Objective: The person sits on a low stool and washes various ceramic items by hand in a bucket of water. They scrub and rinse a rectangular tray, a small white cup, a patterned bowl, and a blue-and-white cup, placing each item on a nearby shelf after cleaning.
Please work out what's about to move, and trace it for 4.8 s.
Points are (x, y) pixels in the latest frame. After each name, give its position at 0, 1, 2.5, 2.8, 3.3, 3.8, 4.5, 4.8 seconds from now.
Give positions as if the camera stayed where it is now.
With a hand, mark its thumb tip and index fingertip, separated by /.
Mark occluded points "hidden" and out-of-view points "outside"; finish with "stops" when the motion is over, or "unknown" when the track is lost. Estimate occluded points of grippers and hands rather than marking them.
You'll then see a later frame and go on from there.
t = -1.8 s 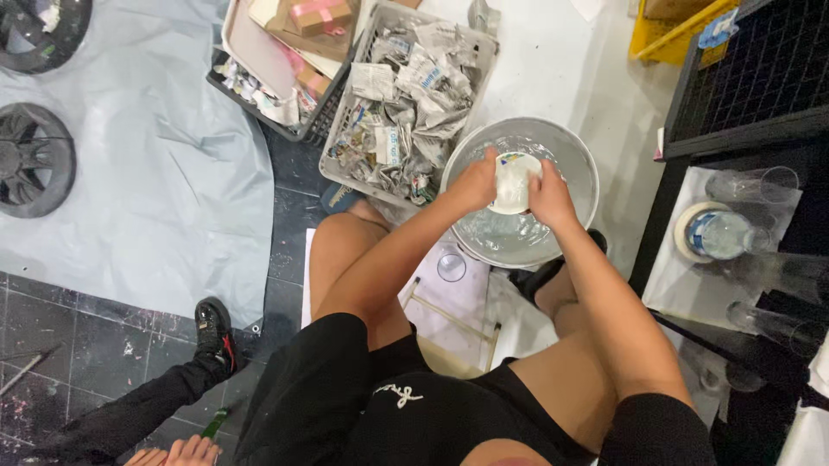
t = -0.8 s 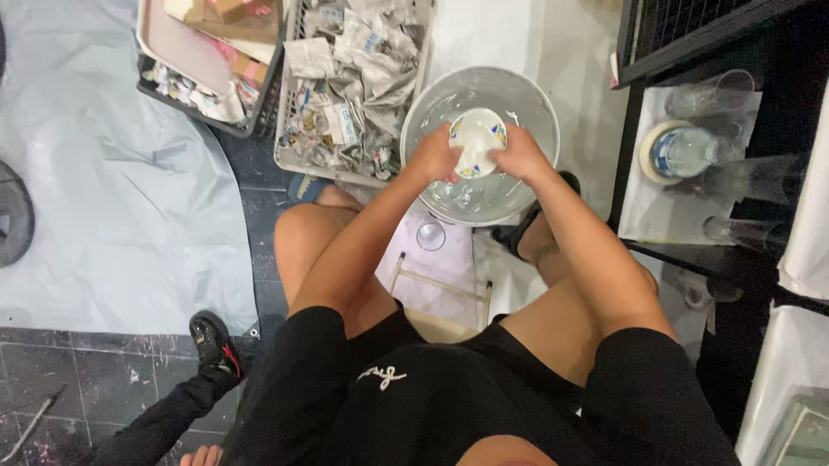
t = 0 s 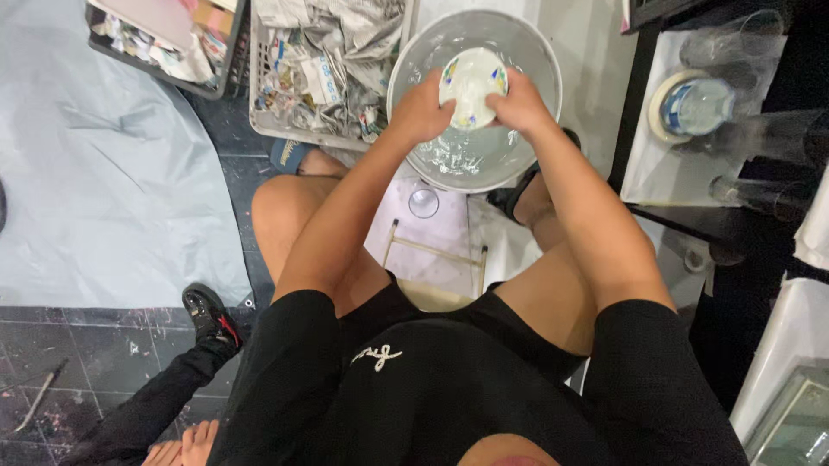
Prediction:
white bowl with colourful pattern: (473, 88) (477, 97) (477, 125) (479, 122) (476, 122) (478, 115) (480, 111) (489, 93)
left hand: (454, 104)/(446, 76) (460, 140)/(452, 120) (454, 129)/(464, 94) (465, 117)/(462, 92) (456, 131)/(460, 105) (458, 124)/(464, 91) (457, 120)/(457, 85) (468, 109)/(464, 66)
right hand: (487, 99)/(483, 78) (494, 105)/(499, 87) (491, 129)/(494, 115) (489, 130)/(497, 113) (483, 137)/(493, 114) (483, 122)/(491, 116) (481, 121)/(478, 118) (501, 96)/(501, 85)

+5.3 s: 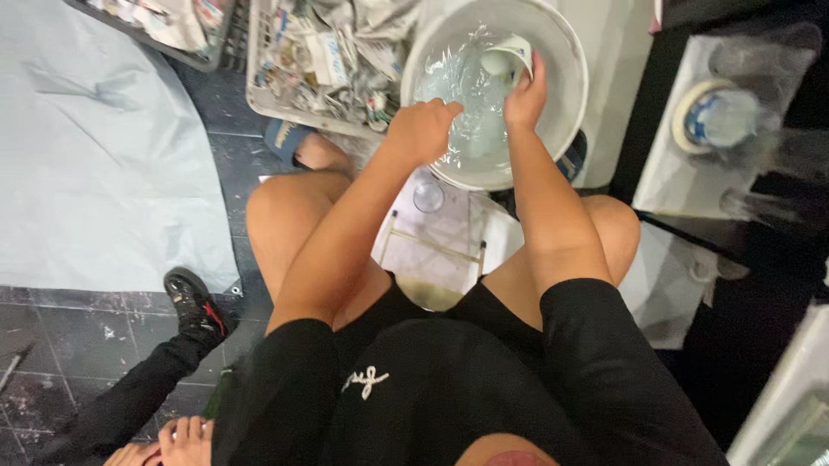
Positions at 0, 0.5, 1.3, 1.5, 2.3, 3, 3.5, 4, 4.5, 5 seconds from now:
white bowl with colourful pattern: (509, 61) (500, 72) (490, 66) (482, 84) (477, 115) (489, 102) (485, 105) (484, 113) (528, 87) (529, 76)
left hand: (438, 130)/(456, 110) (428, 113)/(429, 86) (454, 81)/(439, 49) (460, 88)/(447, 53) (461, 95)/(449, 72) (476, 118)/(459, 73) (459, 90)/(465, 63) (453, 106)/(461, 72) (475, 99)/(490, 47) (478, 117)/(486, 82)
right hand: (528, 73)/(536, 49) (508, 80)/(513, 70) (511, 68)/(506, 64) (503, 79)/(498, 73) (495, 93)/(496, 100) (485, 101)/(503, 86) (490, 102)/(499, 85) (502, 96)/(505, 79) (538, 91)/(551, 60) (546, 66)/(564, 58)

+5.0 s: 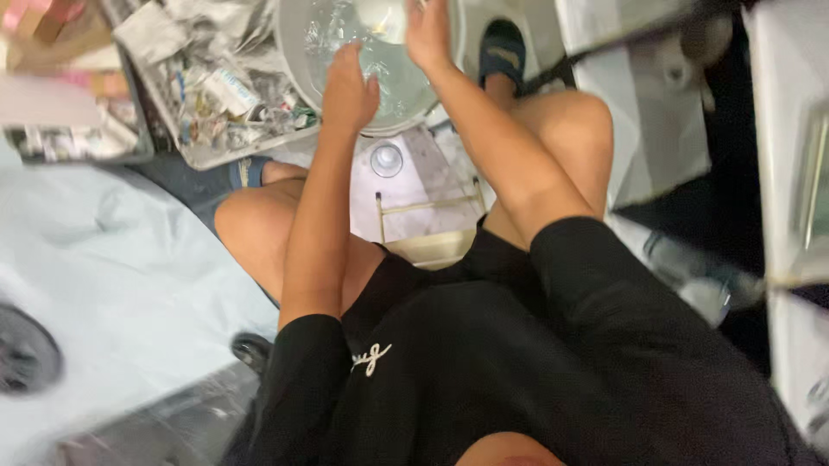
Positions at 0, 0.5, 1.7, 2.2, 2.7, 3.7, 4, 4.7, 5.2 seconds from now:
white bowl with colourful pattern: (383, 14) (539, 46) (686, 120) stops
small clear glass: hidden hidden hidden hidden outside outside (374, 41) (397, 73) (355, 79)
left hand: (373, 79)/(358, 44) (445, 93)/(450, 68) (409, 81)/(414, 63) (397, 75)/(398, 54) (394, 71)/(391, 43) (354, 95)/(348, 70) (361, 118)/(354, 93) (348, 104)/(344, 88) (343, 104)/(339, 84)
right hand: outside (563, 50)/(561, 32) (624, 142)/(630, 127) (538, 1)/outside outside outside outside/(364, 1) (397, 97)/(401, 71) (368, 88)/(365, 65)

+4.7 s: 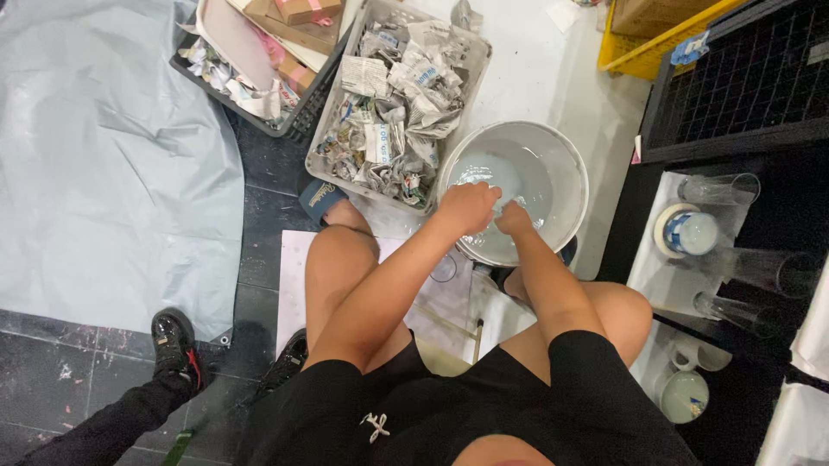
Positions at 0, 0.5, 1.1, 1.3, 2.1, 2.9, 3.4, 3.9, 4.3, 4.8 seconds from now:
small clear glass: (508, 205) (500, 198) (517, 188) (516, 197) (519, 204) (499, 199) (492, 213) (487, 207) (489, 191) (517, 179)
left hand: (488, 212)/(493, 200) (487, 211)/(494, 197) (485, 217)/(488, 200) (489, 216)/(490, 196) (480, 216)/(483, 196) (488, 211)/(493, 198) (490, 207)/(492, 197) (482, 204)/(490, 195) (487, 202)/(486, 196) (497, 189)/(509, 176)
right hand: (493, 218)/(507, 203) (488, 201)/(498, 186) (513, 198)/(526, 174) (512, 208)/(520, 182) (523, 183)/(507, 187) (490, 194)/(488, 217) (482, 204)/(479, 209) (478, 193)/(475, 195) (472, 190)/(479, 182) (500, 187)/(513, 167)

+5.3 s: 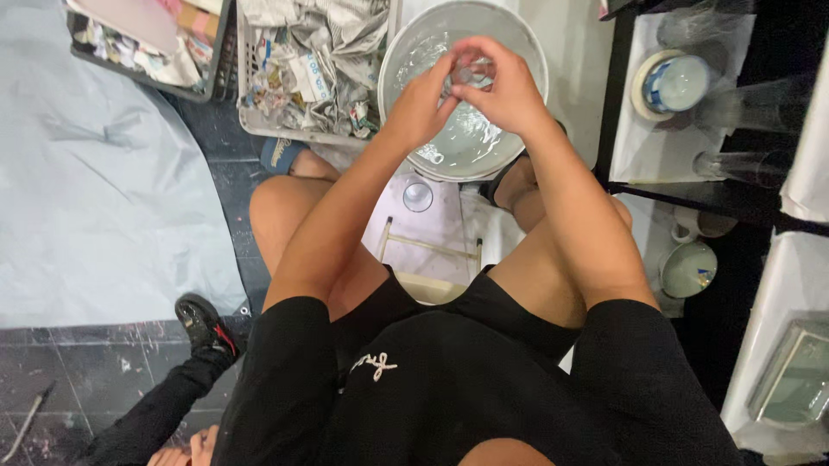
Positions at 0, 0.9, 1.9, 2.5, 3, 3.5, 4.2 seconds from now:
small clear glass: (469, 74) (450, 81) (449, 90) (435, 97) hidden hidden (463, 86)
left hand: (460, 97)/(455, 54) (461, 99)/(457, 89) (459, 104)/(442, 99) (434, 108)/(418, 94) (413, 107)/(411, 103) (433, 123)/(428, 120) (461, 102)/(450, 63)
right hand: (456, 93)/(461, 47) (456, 74)/(453, 90) (448, 73)/(446, 99) (454, 83)/(445, 93) (480, 60)/(476, 57) (489, 60)/(479, 63) (504, 86)/(484, 64)

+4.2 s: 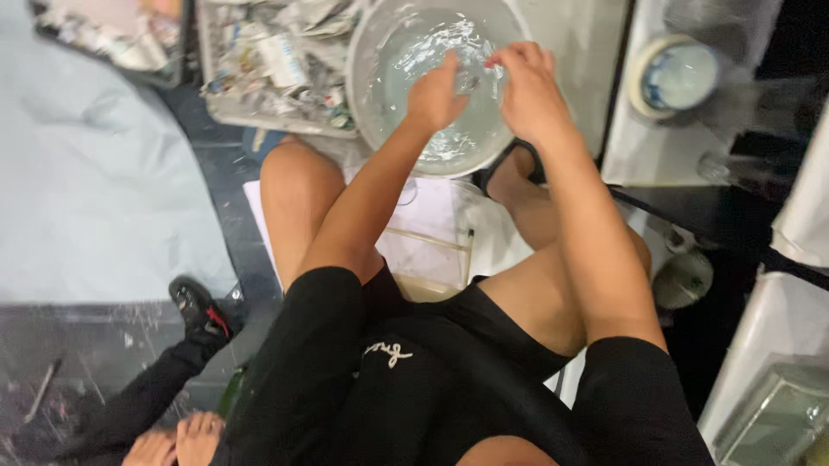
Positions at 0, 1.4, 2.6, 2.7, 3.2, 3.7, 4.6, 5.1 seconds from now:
small clear glass: (465, 80) hidden (490, 69) (495, 51) (479, 66) (482, 83) (587, 34) hidden
left hand: (462, 97)/(452, 56) (444, 112)/(425, 95) (491, 92)/(486, 61) (483, 102)/(473, 42) (422, 106)/(420, 63) (415, 63)/(427, 61) (466, 119)/(461, 84) (519, 137)/(523, 114)
right hand: (509, 84)/(489, 60) (488, 104)/(479, 83) (483, 61)/(500, 54) (486, 51)/(504, 40) (507, 50)/(488, 71) (500, 58)/(482, 84) (581, 28)/(601, 18) unknown

